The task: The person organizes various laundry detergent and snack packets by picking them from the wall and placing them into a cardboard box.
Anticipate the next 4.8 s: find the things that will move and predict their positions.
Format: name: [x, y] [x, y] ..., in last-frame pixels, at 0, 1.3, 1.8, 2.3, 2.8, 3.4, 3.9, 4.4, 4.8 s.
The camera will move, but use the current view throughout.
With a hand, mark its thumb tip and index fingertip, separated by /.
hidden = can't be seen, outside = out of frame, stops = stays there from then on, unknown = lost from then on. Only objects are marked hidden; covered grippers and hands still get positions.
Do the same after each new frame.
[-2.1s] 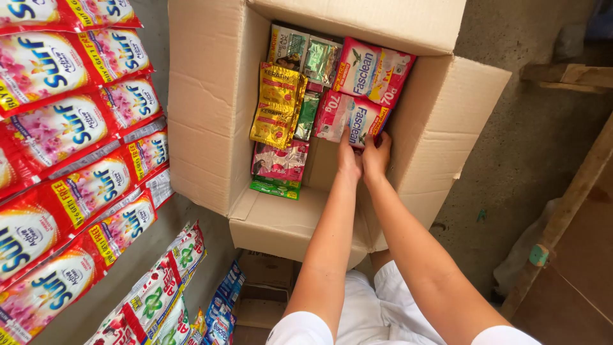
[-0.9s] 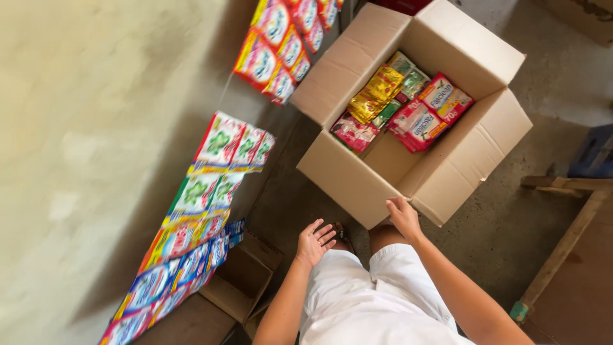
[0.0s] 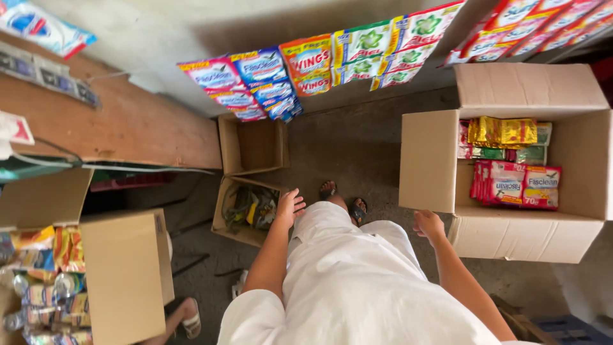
pink Fasclean sachet strip: [223, 88] [241, 69] [249, 68] [240, 31] [339, 98] [427, 163] [433, 169] [409, 168] [415, 160]
left hand: [297, 189]/[296, 191] [201, 50]/[207, 52] [196, 32]/[206, 34] [150, 1]/outside [250, 67]/[260, 82] [365, 149]/[386, 102] [397, 148]/[406, 149] [373, 139]/[406, 136] [410, 126]/[426, 132]
right hand: [415, 212]/[415, 213] [359, 185]/[360, 186] [338, 167]/[340, 167] [290, 88]/[289, 85] [332, 62]/[328, 59] [460, 143]/[452, 135] [473, 148]/[463, 146] [429, 182]/[424, 177] [414, 192]/[409, 185]

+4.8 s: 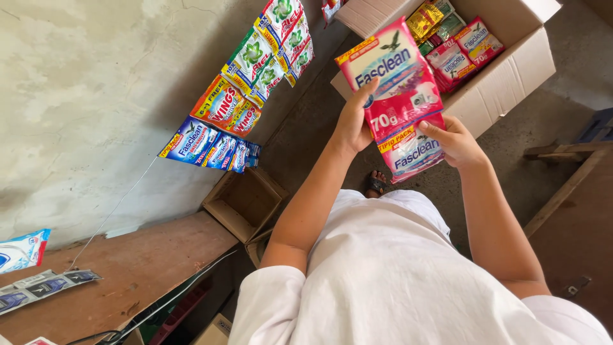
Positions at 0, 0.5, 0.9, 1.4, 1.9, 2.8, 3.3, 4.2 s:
pink Fasclean sachet strip: [397, 103] [426, 84] [402, 82] [370, 92] [372, 95] [393, 111] [396, 108] [435, 75]
left hand: [375, 80]/[389, 74] [417, 65]/[430, 64] [380, 1]/[405, 6] [324, 9]/[337, 7] [321, 27]/[334, 22] [344, 90]/[384, 95] [376, 98]/[391, 96] [423, 42]/[435, 43]
right hand: [423, 125]/[413, 124] [409, 157]/[405, 128] [399, 161]/[398, 149] [409, 186]/[405, 168] [435, 184]/[430, 157] [413, 113]/[414, 89] [415, 129]/[422, 108] [455, 143]/[457, 133]

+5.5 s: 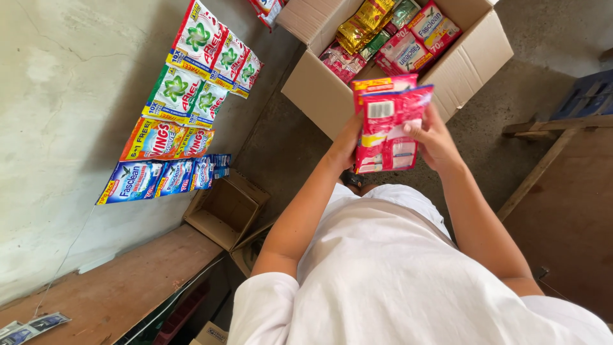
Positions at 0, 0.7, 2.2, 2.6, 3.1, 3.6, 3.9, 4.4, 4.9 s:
pink Fasclean sachet strip: [389, 125] [383, 96] [406, 133] [417, 97] [385, 78] [385, 97] [383, 104] [389, 97] [385, 83]
left hand: [361, 107]/[381, 108] [378, 129]/[373, 104] [388, 123]/[394, 122] [411, 105]/[412, 92] [384, 81]/[372, 78] [381, 104]/[377, 99] [378, 113]/[378, 110] [385, 104]/[377, 111] [369, 108]/[370, 108]
right hand: [405, 124]/[411, 100] [378, 139]/[393, 108] [418, 130]/[410, 110] [455, 64]/[448, 58] [434, 149]/[429, 153] [431, 160]/[426, 163] [431, 161]/[426, 165] [432, 164]/[427, 169] [436, 170]/[434, 174]

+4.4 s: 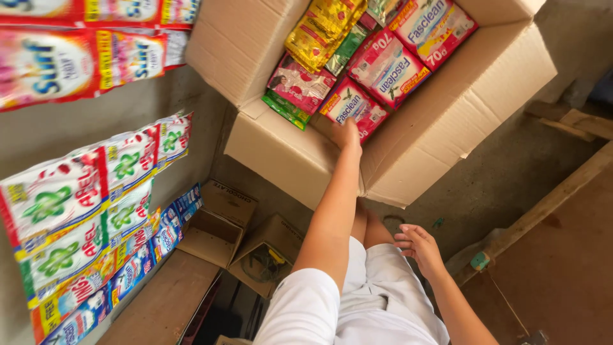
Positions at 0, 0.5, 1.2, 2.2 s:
pink Fasclean sachet strip: [353, 109] [341, 115] stops
blue Fasclean sachet strip: [134, 271] [134, 271] [134, 271] [111, 259]
left hand: [349, 121]/[341, 124] [317, 175]/[320, 168] [242, 319]/[247, 308] outside
right hand: [406, 227]/[401, 227] [411, 233]/[410, 229] [377, 242]/[377, 235] [316, 287]/[319, 277]

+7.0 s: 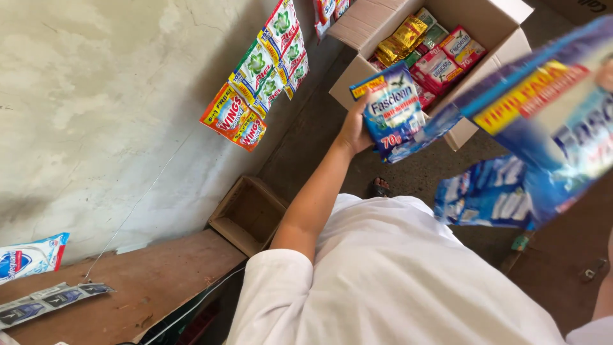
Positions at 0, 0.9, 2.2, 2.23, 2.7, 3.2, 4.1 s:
blue Fasclean sachet strip: [460, 120] [399, 124] [357, 98] [355, 98] [375, 132] [410, 143] [380, 137]
left hand: [365, 89]/[389, 91] [320, 99]/[365, 88] [301, 44]/[322, 33] [293, 45]/[314, 32] [291, 88]/[301, 75] [349, 132]/[354, 115] [332, 128]/[350, 118]
right hand: outside/[500, 8] [423, 122]/[422, 125] [393, 184]/[391, 171] [396, 186]/[394, 173] [505, 197]/[496, 185] [533, 84]/[503, 65] [414, 134]/[409, 128]

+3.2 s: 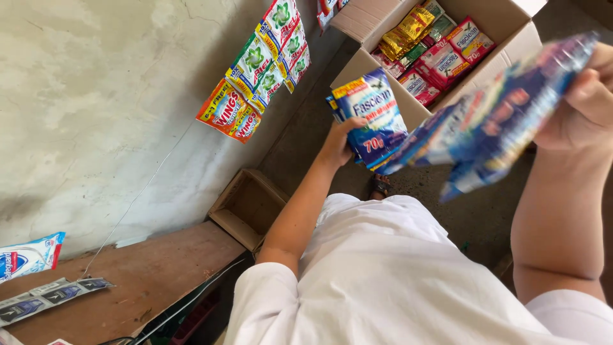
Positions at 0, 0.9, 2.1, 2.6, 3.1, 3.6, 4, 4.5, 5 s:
blue Fasclean sachet strip: [426, 134] [392, 126] [414, 102] [438, 111] [458, 116] [419, 73] [403, 82] [422, 92] [422, 90]
left hand: [361, 121]/[366, 103] [343, 117]/[361, 107] [392, 111]/[393, 94] [420, 120]/[416, 99] [429, 107]/[418, 104] [394, 90]/[404, 90] [366, 79]/[384, 74] [390, 112]/[400, 108] [394, 73]/[387, 79]
right hand: [570, 73]/[537, 50] [429, 124]/[424, 118] [513, 97]/[486, 96] [490, 85]/[483, 75] [471, 123]/[460, 112] [402, 101]/[428, 61] [465, 78]/[476, 69] [458, 90]/[436, 86] [431, 100]/[442, 89]

